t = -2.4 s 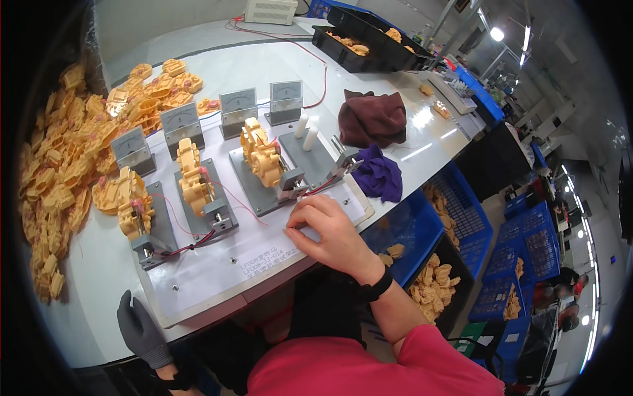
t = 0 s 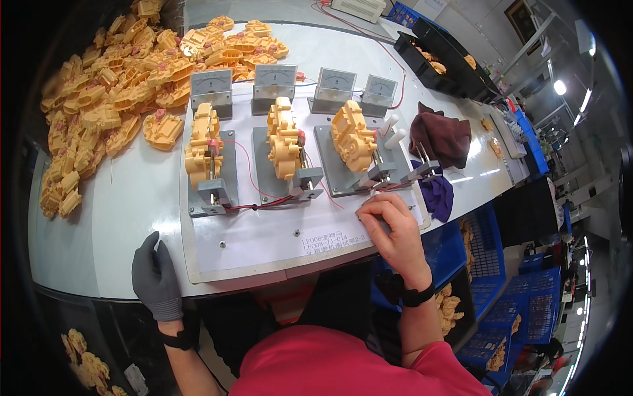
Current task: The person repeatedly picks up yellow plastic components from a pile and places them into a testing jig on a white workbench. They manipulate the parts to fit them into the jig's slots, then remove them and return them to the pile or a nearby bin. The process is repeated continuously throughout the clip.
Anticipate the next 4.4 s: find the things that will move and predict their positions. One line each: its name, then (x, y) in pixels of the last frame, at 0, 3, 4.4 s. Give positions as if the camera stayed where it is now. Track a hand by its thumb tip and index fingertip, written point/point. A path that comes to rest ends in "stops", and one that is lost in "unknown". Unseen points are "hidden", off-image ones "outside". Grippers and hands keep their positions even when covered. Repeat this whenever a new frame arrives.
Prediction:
left hand: (158, 246)/(154, 235) (158, 251)/(154, 263) (157, 251)/(152, 263)

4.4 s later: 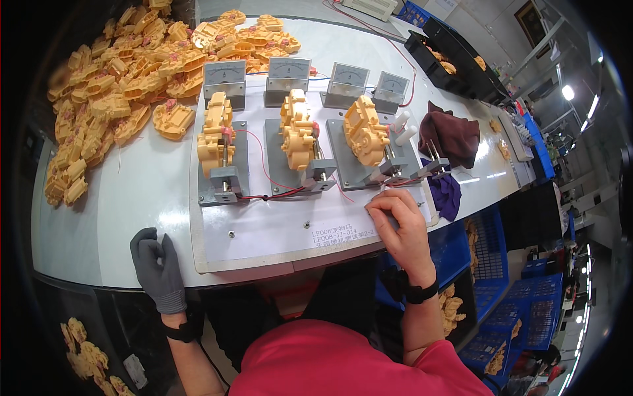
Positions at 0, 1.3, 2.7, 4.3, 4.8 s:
left hand: (163, 240)/(158, 253) (160, 244)/(157, 253) (166, 241)/(162, 236) stops

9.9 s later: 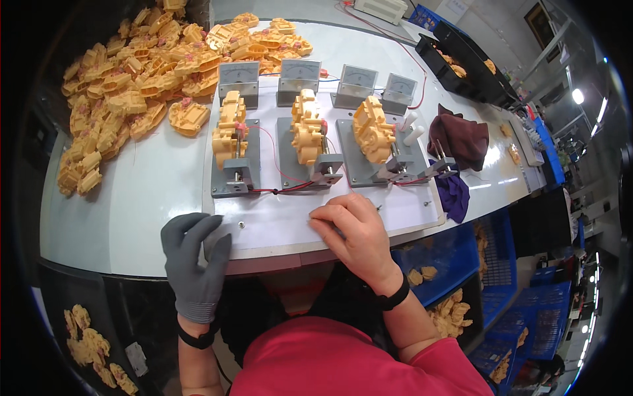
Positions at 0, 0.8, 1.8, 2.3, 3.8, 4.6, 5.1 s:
left hand: (217, 240)/(213, 223) (235, 229)/(232, 220) stops

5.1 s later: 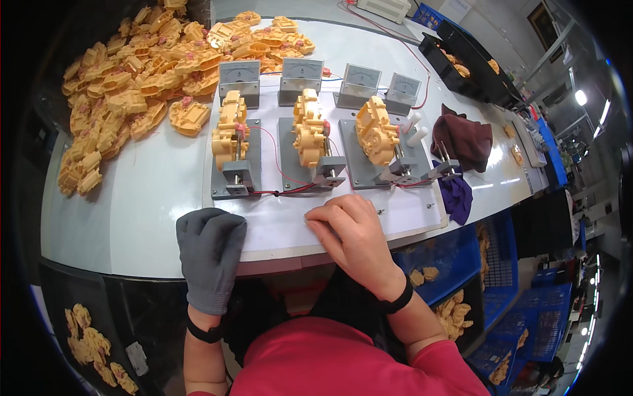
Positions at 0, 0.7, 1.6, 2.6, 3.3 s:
left hand: (239, 230)/(235, 222) (268, 218)/(260, 214) (271, 213)/(261, 211) (271, 216)/(261, 214) (235, 243)/(228, 230)
right hand: (314, 227)/(316, 218) (342, 214)/(344, 214) (333, 206)/(343, 205) (332, 208)/(342, 206) (316, 231)/(318, 222)

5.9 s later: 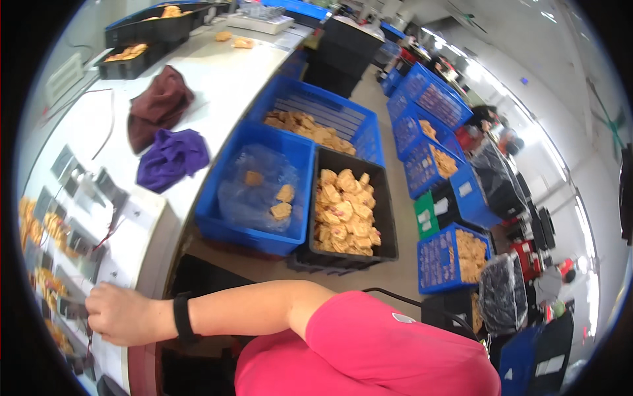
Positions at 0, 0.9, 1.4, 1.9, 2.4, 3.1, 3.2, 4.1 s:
left hand: (108, 379)/(106, 377) (124, 384)/(116, 379) unknown
right hand: (107, 331)/(110, 327) (117, 331)/(114, 327) (108, 342)/(109, 338) (110, 333)/(112, 329) (126, 338)/(116, 333) (127, 336)/(116, 332) (128, 335)/(117, 332) (130, 319)/(118, 313)

